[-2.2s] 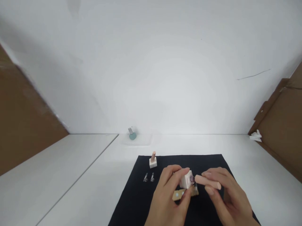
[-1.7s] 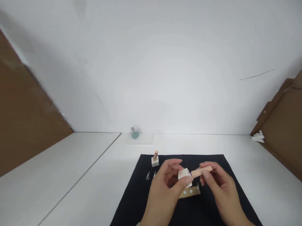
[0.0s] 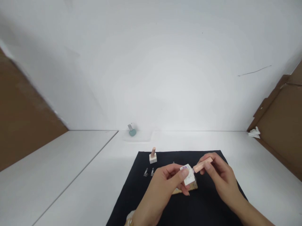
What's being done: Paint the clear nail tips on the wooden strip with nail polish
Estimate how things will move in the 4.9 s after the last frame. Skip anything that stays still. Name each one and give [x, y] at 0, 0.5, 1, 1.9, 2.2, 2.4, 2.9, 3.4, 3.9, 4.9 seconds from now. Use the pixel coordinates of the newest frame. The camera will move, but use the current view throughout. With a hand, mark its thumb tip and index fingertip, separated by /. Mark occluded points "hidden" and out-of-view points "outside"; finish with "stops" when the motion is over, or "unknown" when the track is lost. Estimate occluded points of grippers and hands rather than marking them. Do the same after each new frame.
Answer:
square white nail polish bottle with purple label: [188, 175] [188, 174] [189, 176] [197, 153] [198, 156] stops
pink nail polish brush cap: [202, 164] [202, 164] [201, 164] [217, 145] [218, 146] [217, 145] [213, 158] [215, 159] [205, 161] [208, 156]
wooden strip with round magnets: [185, 188] [185, 188] [185, 188] [185, 188] [185, 188] [185, 188] [193, 187] [189, 190] [190, 189] [186, 183]
clear nail tip on metal stand: [195, 181] [195, 181] [195, 181] [195, 181] [195, 181] [195, 181] [194, 181] [192, 182] [196, 191] [196, 180]
left hand: [192, 167]/[191, 176] [196, 179]/[193, 171] [192, 165]/[191, 179] [201, 156]/[200, 150] [203, 154]/[200, 149] [193, 161]/[196, 155] [190, 190]/[194, 189] [193, 193]/[193, 193] [188, 192]/[197, 191] [195, 183]/[197, 188]
right hand: [204, 161]/[200, 165] [203, 160]/[201, 164] [203, 158]/[200, 162] [222, 141]/[217, 147] [222, 141]/[217, 146] [221, 141]/[217, 146] [213, 148]/[213, 156] [213, 149]/[212, 159] [205, 152]/[203, 160] [210, 146]/[208, 155]

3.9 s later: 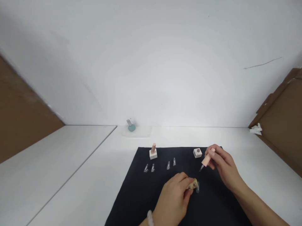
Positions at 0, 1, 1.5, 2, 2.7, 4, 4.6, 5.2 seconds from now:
pink nail polish brush cap: [208, 158] [211, 153] [212, 151] [214, 152] [207, 178] [211, 170] [209, 179] [211, 174]
wooden strip with round magnets: [191, 185] [186, 178] stops
clear nail tip on metal stand: [198, 187] [197, 176] [180, 193] [184, 188] [194, 183] [196, 186] [196, 186] [194, 182]
left hand: [190, 188]/[198, 187] [196, 179]/[199, 184] [180, 194]/[180, 200] [189, 186]/[185, 191] [191, 181]/[196, 185] [190, 184]/[199, 191] [190, 184]/[199, 191] [198, 185]/[193, 188]
right hand: [208, 149]/[206, 157] [213, 143]/[211, 152] [215, 142]/[211, 151] [216, 144]/[212, 153] [208, 177]/[204, 175] [211, 167]/[209, 172] [207, 173]/[207, 181] [212, 169]/[210, 174]

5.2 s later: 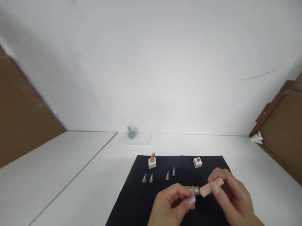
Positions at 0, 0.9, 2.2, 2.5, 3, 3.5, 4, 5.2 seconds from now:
pink nail polish brush cap: [211, 187] [211, 178] [207, 191] [210, 178] [210, 177] [210, 178] [208, 180] [206, 192]
clear nail tip on metal stand: [193, 195] [196, 201] [197, 202] [197, 203] [198, 204] [196, 202] [198, 202] [194, 197]
left hand: [198, 199]/[193, 201] [201, 206]/[195, 205] [193, 198]/[201, 205] [194, 200]/[202, 207] [191, 203]/[203, 207] [189, 201]/[201, 207] [188, 201]/[200, 207] [191, 197]/[194, 204]
right hand: [212, 181]/[210, 186] [212, 172]/[210, 178] [206, 183]/[208, 196] [211, 172]/[209, 181] [210, 172]/[207, 181] [209, 172]/[209, 181] [206, 173]/[207, 182] [204, 183]/[206, 195]

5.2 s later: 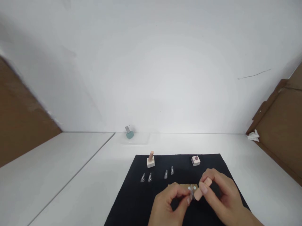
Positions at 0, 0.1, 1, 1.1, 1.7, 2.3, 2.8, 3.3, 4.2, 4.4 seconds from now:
pink nail polish brush cap: [202, 189] [203, 184] [204, 180] [205, 174] [207, 176] [208, 175] [206, 182] [210, 164] [220, 162] [219, 161]
clear nail tip on metal stand: [192, 194] [193, 195] [196, 201] [196, 201] [193, 198] [193, 197] [195, 201] [195, 196] [199, 184] [198, 185]
left hand: [189, 195]/[192, 201] [189, 196]/[193, 201] [190, 199]/[199, 208] [191, 199]/[198, 207] [190, 198]/[193, 204] [191, 198]/[193, 205] [189, 198]/[196, 206] [192, 199]/[193, 201] [196, 183]/[198, 186] [195, 185]/[198, 187]
right hand: [201, 180]/[203, 192] [202, 176]/[202, 186] [202, 172]/[202, 182] [204, 167]/[205, 177] [206, 167]/[205, 175] [207, 167]/[206, 176] [203, 172]/[205, 183] [210, 155]/[211, 165] [220, 153]/[221, 163] [218, 153]/[219, 162]

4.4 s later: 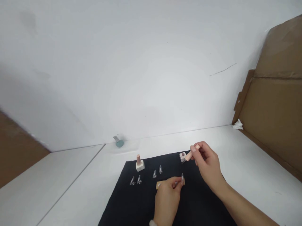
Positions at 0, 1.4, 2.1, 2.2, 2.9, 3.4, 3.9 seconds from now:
pink nail polish brush cap: [192, 153] [183, 166] [181, 171] [183, 167] [182, 170] [183, 165] [182, 163]
right hand: [191, 146]/[193, 154] [179, 160]/[183, 169] [178, 166]/[183, 172] [180, 163]/[184, 170] [179, 165]/[184, 171] [180, 159]/[184, 167] [180, 157]/[184, 165]

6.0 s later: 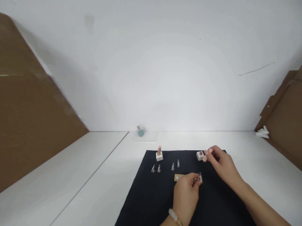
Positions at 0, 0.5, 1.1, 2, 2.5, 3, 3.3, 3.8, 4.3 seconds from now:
square white nail polish bottle with purple label: [200, 156] [200, 156] [200, 156] [199, 151] [199, 154] [195, 156] [193, 156] [192, 159] [193, 160]
pink nail polish brush cap: [207, 156] [215, 146] [209, 150] [211, 148] [209, 150] [210, 151] [211, 151] [205, 154] [205, 153]
left hand: [197, 180]/[202, 177] [168, 170]/[167, 168] [194, 160]/[194, 152] [197, 153]/[200, 151] [198, 155]/[203, 149] [195, 159]/[198, 157] [192, 160]/[194, 157] [192, 162]/[196, 155] [193, 163]/[196, 154]
right hand: [204, 150]/[207, 158] [216, 142]/[216, 147] [209, 147]/[207, 150] [212, 146]/[209, 149] [212, 147]/[209, 149] [213, 147]/[209, 150] [214, 148]/[211, 149] [207, 151]/[203, 152] [207, 150]/[202, 145]

